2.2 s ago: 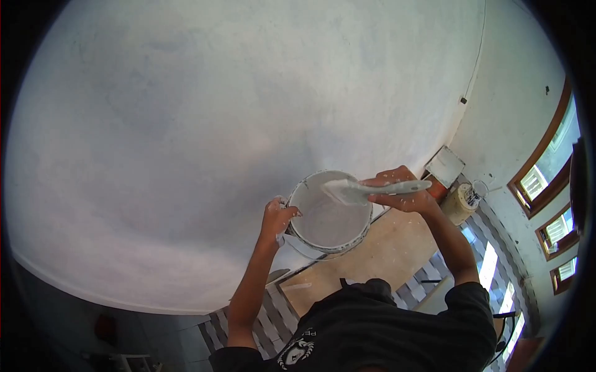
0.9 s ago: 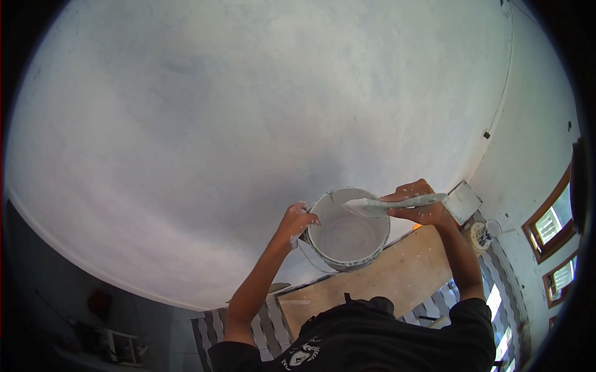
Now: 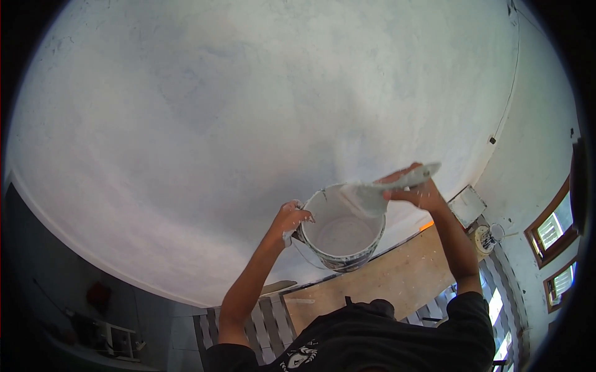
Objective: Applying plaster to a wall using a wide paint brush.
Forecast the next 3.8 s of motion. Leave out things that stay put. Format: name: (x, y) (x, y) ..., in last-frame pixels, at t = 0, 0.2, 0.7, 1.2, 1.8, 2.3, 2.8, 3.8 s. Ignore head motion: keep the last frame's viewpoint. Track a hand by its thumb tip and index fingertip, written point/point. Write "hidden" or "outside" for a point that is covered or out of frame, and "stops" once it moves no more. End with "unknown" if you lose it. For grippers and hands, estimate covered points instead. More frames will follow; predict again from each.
wide gray-green paint brush: (382, 191) (382, 183) (384, 196) (384, 191) (382, 185) (364, 118) outside (347, 67)
right hand: (384, 197)/(379, 183) (387, 188)/(380, 175) (386, 203)/(380, 189) (384, 197)/(378, 184) (382, 194)/(376, 182) (364, 120)/(361, 109) outside (351, 78)/(343, 63)

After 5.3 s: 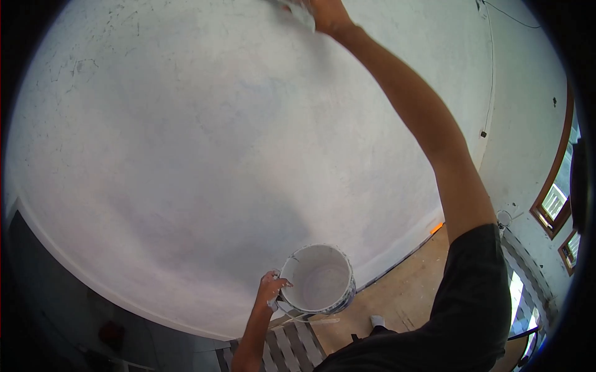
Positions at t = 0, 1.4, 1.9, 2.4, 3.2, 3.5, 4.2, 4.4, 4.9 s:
white plaster bucket with blue label: (318, 280) (323, 287) (327, 288) (326, 290) (327, 291) (328, 290) (328, 291) (328, 293) (333, 292)
wide gray-green paint brush: (298, 9) (362, 161) (340, 22) (378, 169) (365, 137) (320, 70) (322, 31) (334, 91) (371, 161)
left hand: (286, 282)/(284, 278) (291, 289)/(289, 283) (293, 292)/(292, 286) (293, 293)/(292, 287) (293, 298)/(291, 291) (295, 295)/(293, 289) (294, 299)/(292, 293) (293, 299)/(291, 293) (297, 296)/(296, 289)
right hand: (293, 12)/outside (369, 168)/(357, 157) (326, 16)/(316, 2) (385, 174)/(374, 165) (372, 138)/(359, 131) (323, 79)/(319, 71) (301, 24)/(295, 13) (341, 97)/(331, 85) (375, 162)/(362, 158)

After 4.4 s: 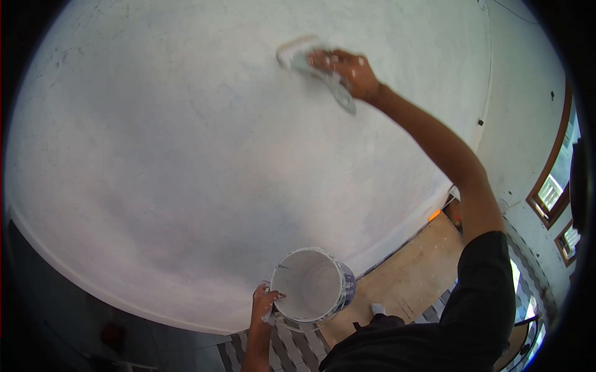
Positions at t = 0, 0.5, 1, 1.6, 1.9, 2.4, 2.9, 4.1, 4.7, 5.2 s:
white plaster bucket with blue label: (311, 285) (316, 283) (316, 287) (321, 284) (322, 283) (323, 279) (321, 274) (309, 255) (301, 272) (288, 271)
wide gray-green paint brush: (314, 66) (355, 144) (356, 150) (320, 49) (330, 123) (371, 224) (330, 273) (316, 234) (306, 231) (298, 243)
left hand: (275, 293)/(273, 286) (279, 290)/(278, 282) (281, 293)/(278, 287) (286, 291)/(283, 283) (291, 290)/(287, 284) (294, 279)/(287, 277) (300, 275)/(293, 271) (282, 262)/(276, 259) (262, 272)/(261, 266) (244, 277)/(242, 268)
right hand: (322, 73)/(311, 59) (359, 146)/(345, 141) (361, 156)/(351, 148) (334, 57)/(313, 45) (339, 131)/(323, 120) (368, 222)/(365, 218) (322, 274)/(324, 274) (325, 225)/(330, 222) (309, 209)/(301, 215) (302, 235)/(292, 225)

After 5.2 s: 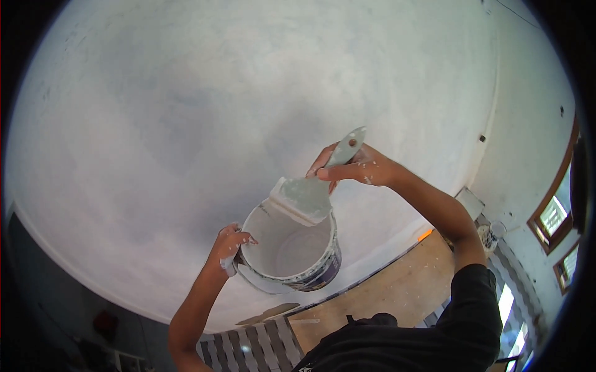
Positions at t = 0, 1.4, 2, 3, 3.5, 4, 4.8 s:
white plaster bucket with blue label: (291, 244) (305, 247) (305, 247) (305, 244) (306, 246) (299, 245) (298, 247)
wide gray-green paint brush: (315, 186) (324, 200) (324, 198) (363, 63) hidden hidden hidden
left hand: (251, 240)/(249, 234) (271, 239)/(269, 235) (272, 240)/(272, 235) (273, 239)/(270, 234) (271, 241)/(269, 237) (266, 242)/(266, 239) (267, 244)/(265, 241)
right hand: (320, 175)/(312, 175) (327, 187)/(328, 189) (334, 181)/(331, 183) (383, 57)/(373, 58) outside outside outside

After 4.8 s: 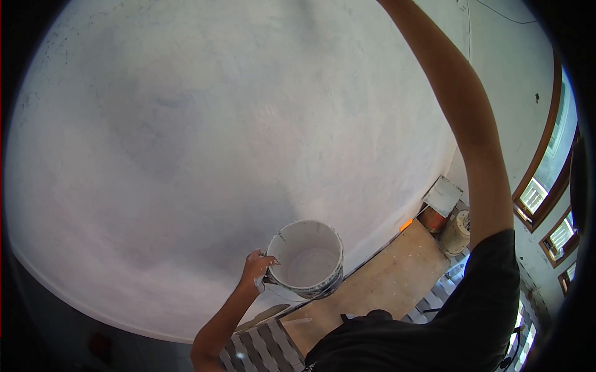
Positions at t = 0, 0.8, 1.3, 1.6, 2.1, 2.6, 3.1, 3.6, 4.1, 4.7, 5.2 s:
wide gray-green paint brush: hidden (300, 35) (295, 43) outside (315, 27) (346, 112) (349, 98) (349, 55) (337, 46) (319, 35) (325, 45)
left hand: (277, 260)/(274, 256) (277, 260)/(274, 257) (275, 262)/(272, 257) (275, 264)/(272, 260) (271, 268)/(267, 264) (272, 267)/(270, 262) (275, 268)/(270, 263) (275, 271)/(270, 265) stops
right hand: outside (313, 42)/(292, 32) (301, 44)/(289, 36) outside (321, 42)/(312, 25) (353, 117)/(343, 109) (355, 103)/(347, 95) (355, 62)/(347, 53) outside (321, 41)/(312, 31) outside

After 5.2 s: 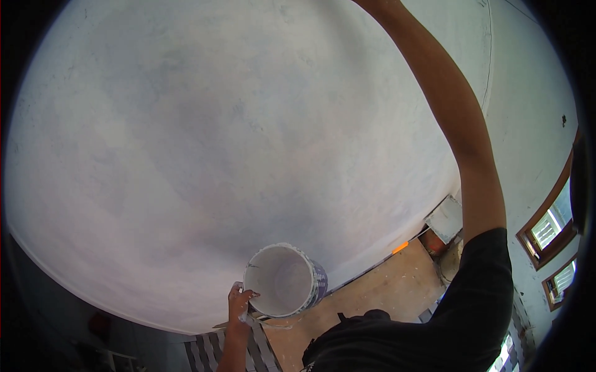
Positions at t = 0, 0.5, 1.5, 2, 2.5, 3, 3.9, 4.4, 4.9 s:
wide gray-green paint brush: (323, 64) (329, 76) (304, 40) (286, 17) (347, 57) (349, 60) (338, 50) (340, 64) (293, 270)
left hand: (250, 293)/(247, 287) (252, 294)/(249, 287) (253, 295)/(249, 288) (254, 295)/(250, 289) (252, 293)/(249, 288) (253, 295)/(249, 289) (254, 292)/(251, 285) (254, 294)/(250, 287) (263, 290)/(258, 288)
right hand: outside (333, 73)/(315, 62) (313, 37)/(288, 28) (298, 19)/(282, 5) (335, 63)/(337, 50) (336, 66)/(339, 54) (330, 59)/(330, 49) (335, 73)/(327, 61) (286, 272)/(285, 266)

